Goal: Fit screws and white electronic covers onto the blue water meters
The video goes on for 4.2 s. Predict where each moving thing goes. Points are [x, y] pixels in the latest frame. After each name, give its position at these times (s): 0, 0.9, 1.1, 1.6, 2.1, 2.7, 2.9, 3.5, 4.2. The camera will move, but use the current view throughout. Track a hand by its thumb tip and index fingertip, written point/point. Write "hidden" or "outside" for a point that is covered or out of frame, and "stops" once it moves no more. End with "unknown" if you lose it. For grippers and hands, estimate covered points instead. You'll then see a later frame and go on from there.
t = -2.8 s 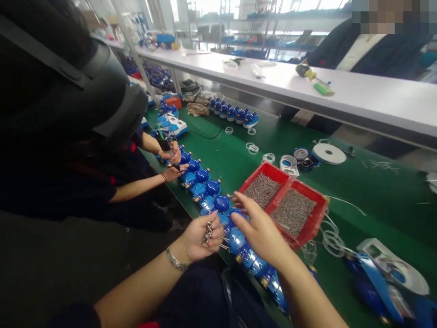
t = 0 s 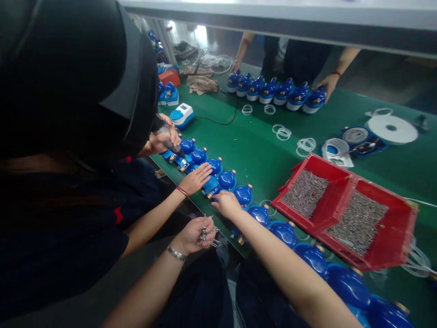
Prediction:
handful of long silver screws: [204, 236] [206, 246] [201, 246] [199, 248] [210, 249] [224, 263] [222, 265] [205, 260] [210, 254]
left hand: [212, 218]/[207, 232] [214, 230]/[210, 242] [209, 230]/[205, 242] [207, 230]/[202, 243] [218, 230]/[212, 245] [233, 242]/[226, 258] [232, 243]/[224, 259] [213, 240]/[206, 256] [218, 234]/[212, 249]
right hand: [212, 203]/[213, 202] [230, 206]/[225, 199] [227, 200]/[225, 196] [219, 205]/[219, 207] [221, 241]/[219, 237] [253, 250]/[258, 254] [247, 276]/[242, 262] [235, 229]/[233, 231] [222, 249]/[221, 247]

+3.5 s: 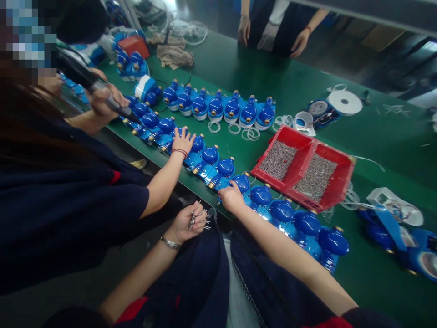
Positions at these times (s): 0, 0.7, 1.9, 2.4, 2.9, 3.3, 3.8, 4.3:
handful of long silver screws: [194, 219] [197, 214] hidden hidden hidden [218, 223] [207, 222] [209, 218]
right hand: [220, 195]/[218, 198] [208, 208]/[208, 207] unknown

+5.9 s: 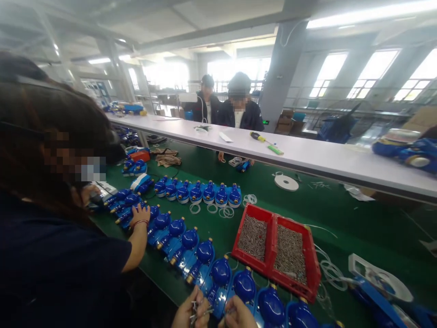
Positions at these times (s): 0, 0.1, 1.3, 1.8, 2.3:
handful of long silver screws: [195, 312] [190, 316] hidden hidden [185, 307]
right hand: [222, 318]/[224, 309] [231, 309]/[234, 307] [225, 309]/[221, 310] unknown

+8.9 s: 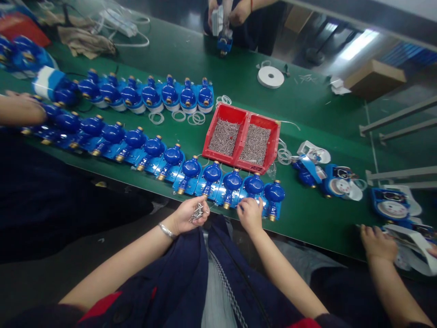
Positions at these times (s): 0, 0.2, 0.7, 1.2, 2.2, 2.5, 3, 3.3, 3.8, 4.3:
handful of long silver screws: [198, 211] [200, 213] [200, 214] [202, 216] [211, 222] [210, 216] [211, 214] [214, 214] [220, 216] [223, 216]
left hand: [206, 197]/[204, 211] [206, 197]/[206, 212] [207, 197]/[207, 212] [209, 199]/[210, 214] [221, 209]/[219, 222] [217, 204]/[218, 214] [218, 203]/[219, 212] [220, 203]/[222, 211] [227, 205]/[228, 214] [229, 204]/[231, 212]
right hand: [240, 205]/[239, 208] [239, 207]/[238, 210] [239, 207]/[238, 211] [238, 208]/[238, 213] [245, 204]/[242, 208] [243, 203]/[240, 207] [227, 207]/[226, 207] [224, 212]/[225, 219] [258, 214]/[255, 208] [261, 212]/[258, 212]

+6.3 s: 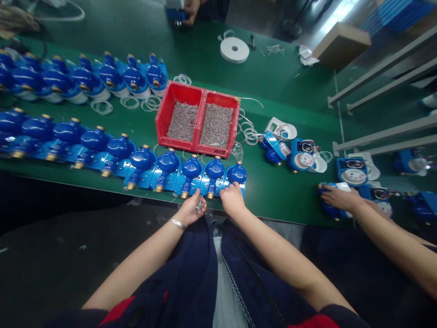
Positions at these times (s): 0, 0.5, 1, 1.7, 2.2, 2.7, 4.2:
handful of long silver screws: [199, 206] [201, 209] [206, 201] [208, 203] [192, 179] hidden hidden
left hand: [199, 190]/[203, 201] [202, 195]/[205, 203] [206, 191]/[213, 192] [210, 192]/[217, 195] [191, 170]/[196, 169] [186, 112]/[184, 106] [227, 115]/[228, 125]
right hand: [223, 194]/[223, 197] [225, 196]/[224, 199] [211, 203]/[213, 200] [246, 198]/[245, 201] [250, 203]/[247, 205] [249, 201]/[243, 200] [251, 174]/[248, 172]

